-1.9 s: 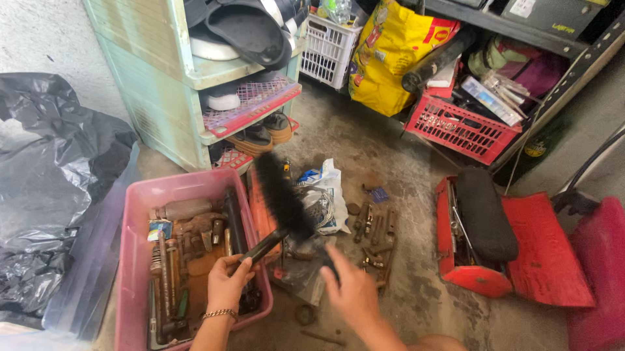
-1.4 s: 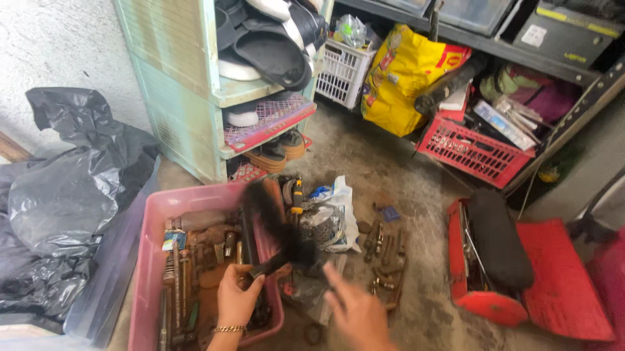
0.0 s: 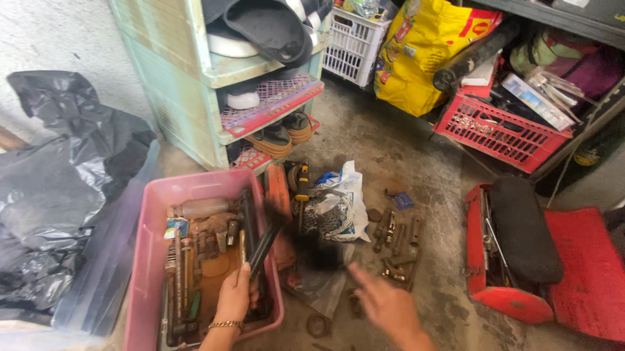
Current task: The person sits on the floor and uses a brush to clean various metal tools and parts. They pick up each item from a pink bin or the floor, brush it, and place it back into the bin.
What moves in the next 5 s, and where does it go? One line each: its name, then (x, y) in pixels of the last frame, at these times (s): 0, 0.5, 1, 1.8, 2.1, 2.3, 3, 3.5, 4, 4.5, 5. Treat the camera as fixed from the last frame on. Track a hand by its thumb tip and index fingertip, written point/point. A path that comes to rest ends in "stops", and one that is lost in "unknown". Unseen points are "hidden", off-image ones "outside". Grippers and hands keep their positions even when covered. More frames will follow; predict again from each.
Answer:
black bristle brush: (311, 246) (317, 210) (290, 212) (394, 220) (414, 223) (396, 226) (368, 234) (365, 233) (364, 232) (362, 234) (356, 234)
short black metal tube: (261, 253) (264, 242) (264, 246) (232, 233) (205, 226) (225, 259) (238, 260) (235, 265) (243, 274) stops
left hand: (247, 265)/(254, 278) (252, 263)/(253, 262) (252, 262)/(253, 264) (226, 255)/(237, 259) (206, 256)/(209, 258) (231, 282)/(227, 289) (245, 271)/(232, 285) (244, 278)/(230, 285) (232, 237)/(222, 226) (237, 220)/(238, 211) (235, 221)/(233, 215)
right hand: (354, 291)/(350, 259) (341, 263)/(349, 239) (331, 274)/(334, 246) (409, 287)/(422, 272) (419, 287)/(430, 275) (411, 290)/(422, 276) (395, 293)/(403, 274) (392, 291)/(400, 272) (393, 290)/(401, 273) (388, 288)/(397, 273) (386, 289)/(392, 270)

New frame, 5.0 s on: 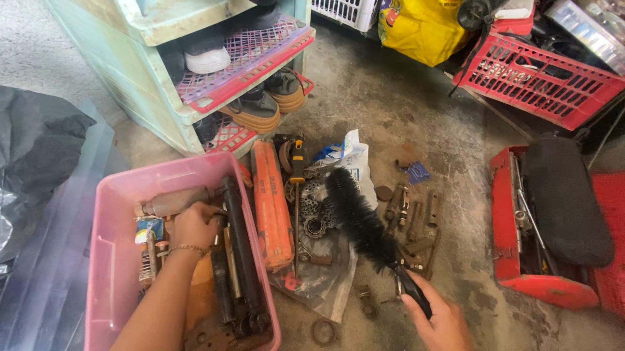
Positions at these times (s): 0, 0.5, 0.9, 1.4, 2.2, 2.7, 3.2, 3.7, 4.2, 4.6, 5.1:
black bristle brush: (364, 228) (361, 232) (358, 232) (355, 236) (356, 230) (356, 233) (355, 233) (307, 218) (307, 238) stops
short black metal tube: (223, 287) (223, 287) (223, 287) (223, 287) (223, 287) (223, 287) (223, 287) (223, 287) (223, 287) (209, 279) (208, 272)
small metal socket: (217, 223) hidden hidden hidden (220, 236) (220, 229) (220, 222) (223, 231) (178, 239) (161, 226) (157, 219)
left hand: (215, 220)/(212, 213) (224, 236)/(217, 222) (218, 228)/(217, 218) (218, 230)/(213, 229) (226, 251)/(198, 226) (226, 228)/(219, 224) (225, 218)/(217, 218) (230, 238)/(224, 225) (192, 237)/(185, 226) (162, 226)/(163, 209) (165, 223)/(164, 205)
right hand: (405, 297)/(411, 272) (403, 299)/(410, 275) (401, 299)/(406, 276) (400, 299)/(405, 278) (399, 296)/(404, 277) (399, 298)/(405, 278) (397, 300)/(401, 282) (345, 285)/(350, 256) (254, 312)/(267, 274) (194, 323)/(219, 305) (189, 316)/(206, 296)

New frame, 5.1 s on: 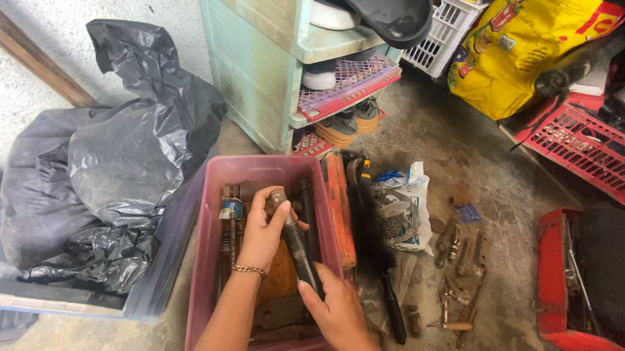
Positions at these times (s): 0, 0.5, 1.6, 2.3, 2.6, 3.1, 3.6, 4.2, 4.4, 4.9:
black bristle brush: (373, 244) (373, 244) (373, 244) (373, 244) (373, 244) (373, 244) (373, 244) (487, 227) (507, 256) (496, 249)
short black metal tube: (300, 254) (301, 256) (300, 265) (291, 264) stops
small metal socket: (279, 200) (280, 200) (286, 203) (265, 222) (256, 229) hidden hidden (252, 269) (232, 259) (225, 230)
left hand: (288, 204)/(286, 189) (291, 206)/(284, 190) (295, 207)/(284, 190) (297, 254)/(289, 238) (264, 238)/(256, 221) (260, 292)/(260, 288) (263, 303)/(271, 287) (258, 279)/(247, 260) (245, 269)/(230, 250) (238, 235)/(220, 226)
right hand: (301, 283)/(308, 271) (298, 280)/(308, 261) (311, 295)/(314, 280) (314, 293)/(317, 282) (317, 293)/(318, 284) (314, 296)/(314, 288) (384, 293)/(404, 274) (489, 316)/(496, 309) (503, 326)/(507, 328) (487, 317)/(493, 321)

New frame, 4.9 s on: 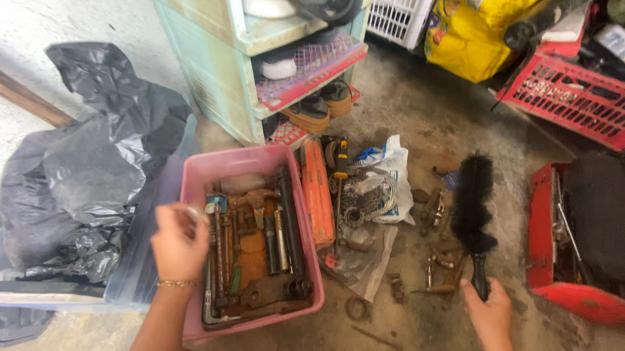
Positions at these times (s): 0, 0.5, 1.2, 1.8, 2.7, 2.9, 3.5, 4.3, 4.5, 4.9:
black bristle brush: (475, 214) (454, 215) (436, 219) (484, 219) (361, 239) (390, 226) (397, 237) (353, 250) (385, 231) (381, 231)
short rusty bolt with nut: (395, 287) (395, 287) (395, 287) (395, 287) (338, 232) (324, 218) (334, 228) (332, 229) stops
left hand: (206, 220)/(188, 214) (213, 253)/(217, 241) (204, 247)/(215, 224) (356, 227)/(369, 215) (331, 224)/(335, 230) (318, 229)/(324, 231) (328, 233)/(335, 242) (323, 237)/(322, 229) (324, 237)/(320, 227) (329, 240)/(326, 225)
right hand: (464, 280)/(472, 284) (454, 281)/(464, 283) (444, 283)/(453, 284) (470, 277)/(471, 279) (409, 301)/(414, 279) (418, 291)/(425, 273) (431, 301)/(436, 283) (402, 309)/(403, 284) (422, 294)/(427, 272) (418, 295)/(428, 273)

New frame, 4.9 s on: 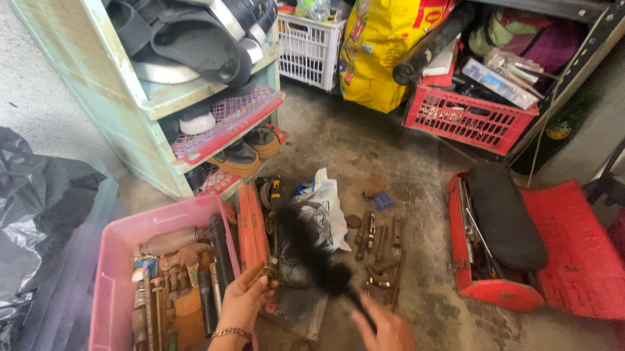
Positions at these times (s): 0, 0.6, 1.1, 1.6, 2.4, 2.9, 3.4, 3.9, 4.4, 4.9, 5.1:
black bristle brush: (316, 259) (296, 280) (299, 268) (316, 262) (300, 267) (336, 252) (334, 250) (355, 235) (401, 222) (431, 217) (429, 217)
short rusty bolt with nut: (269, 270) (256, 278) (263, 272) (267, 275) (262, 271) (153, 289) (198, 298) (202, 299) (207, 299) stops
left hand: (265, 278)/(264, 263) (266, 279)/(264, 265) (270, 286)/(259, 262) (275, 290)/(272, 268) (267, 284)/(273, 263) (162, 296)/(153, 286) (201, 310)/(188, 291) (200, 302)/(185, 277) (297, 261)/(297, 251) (354, 274)/(356, 264) (380, 274)/(382, 259)
right hand: (353, 315)/(360, 292) (347, 318)/(351, 291) (344, 326)/(348, 296) (357, 313)/(362, 287) (351, 312)/(355, 287) (368, 302)/(375, 285) (367, 300)/(373, 284) (384, 294)/(392, 280) (411, 281)/(418, 277) (425, 272)/(424, 269) (425, 273)/(424, 269)

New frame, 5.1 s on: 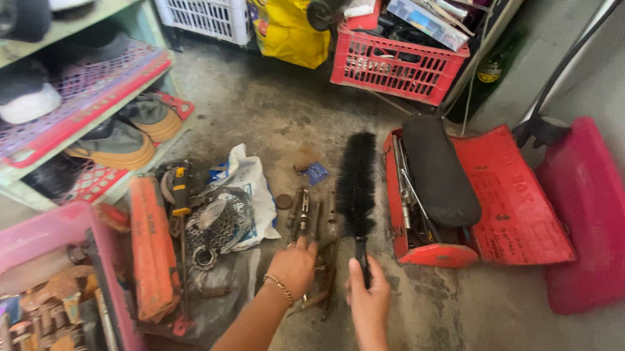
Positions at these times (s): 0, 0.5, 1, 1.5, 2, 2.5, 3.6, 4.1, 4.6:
black bristle brush: (356, 195) (338, 197) (261, 229) (254, 245) (273, 231) (217, 280) (284, 226) (240, 253) (209, 271)
flat metal bar: (323, 244) (318, 247) (266, 248) (199, 249) (207, 265) hidden (206, 253) (202, 259) hidden
left hand: (307, 268)/(309, 249) (307, 251)/(304, 252) (239, 257)/(236, 255) (180, 272)/(179, 271) (175, 275)/(185, 266) (184, 268)/(187, 257) (192, 271)/(193, 256) (193, 273)/(195, 262) (197, 273)/(198, 261)
right hand: (353, 262)/(354, 256) (340, 266)/(344, 257) (312, 286)/(316, 269) (303, 302)/(312, 283) (312, 286)/(321, 276) (287, 316)/(295, 294) (315, 293)/(324, 280) (291, 308)/(298, 283) (284, 320)/(281, 285)

